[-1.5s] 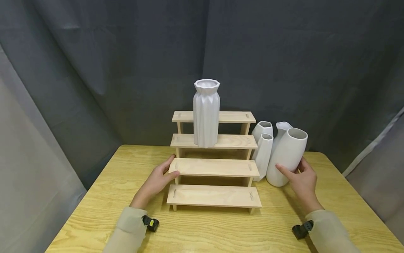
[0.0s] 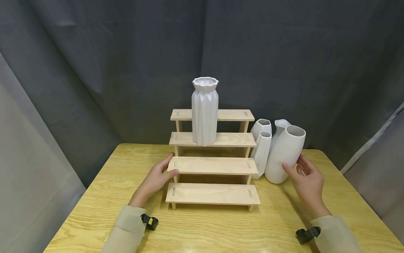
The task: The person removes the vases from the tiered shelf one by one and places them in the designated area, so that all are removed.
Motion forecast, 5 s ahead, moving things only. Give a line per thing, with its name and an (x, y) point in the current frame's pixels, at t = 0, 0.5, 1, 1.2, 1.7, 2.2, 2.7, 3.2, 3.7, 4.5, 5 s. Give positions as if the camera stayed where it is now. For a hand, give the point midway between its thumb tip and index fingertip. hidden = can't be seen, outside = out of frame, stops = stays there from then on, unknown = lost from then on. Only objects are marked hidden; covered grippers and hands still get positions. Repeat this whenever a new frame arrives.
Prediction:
right hand: (295, 157) (299, 160) (296, 163) (295, 163) (290, 164) (282, 162) (274, 158) (264, 153) (257, 151) (246, 143) (241, 139)

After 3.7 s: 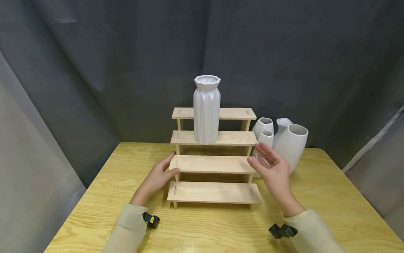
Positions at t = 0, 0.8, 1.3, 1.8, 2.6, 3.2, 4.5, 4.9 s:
right hand: (259, 150) (248, 142) (243, 138) (237, 134) (230, 128) (223, 123) (213, 113) (211, 112)

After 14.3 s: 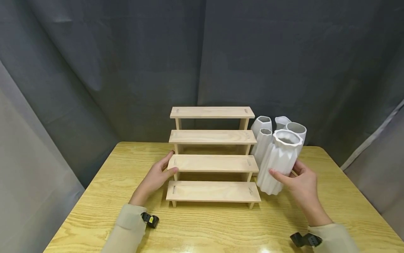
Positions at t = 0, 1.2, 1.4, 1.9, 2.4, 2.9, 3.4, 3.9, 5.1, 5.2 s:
white ribbed vase with flared rim: (278, 162) (274, 165) (274, 166) (274, 168) stops
right hand: (281, 162) (276, 164) (276, 165) (275, 166) (274, 168) (274, 169) (274, 171) (278, 168) (286, 171) (288, 172)

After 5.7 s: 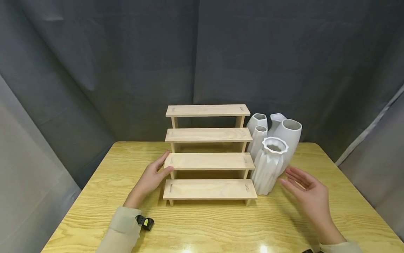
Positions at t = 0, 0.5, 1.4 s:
right hand: (289, 173) (287, 179) (263, 179)

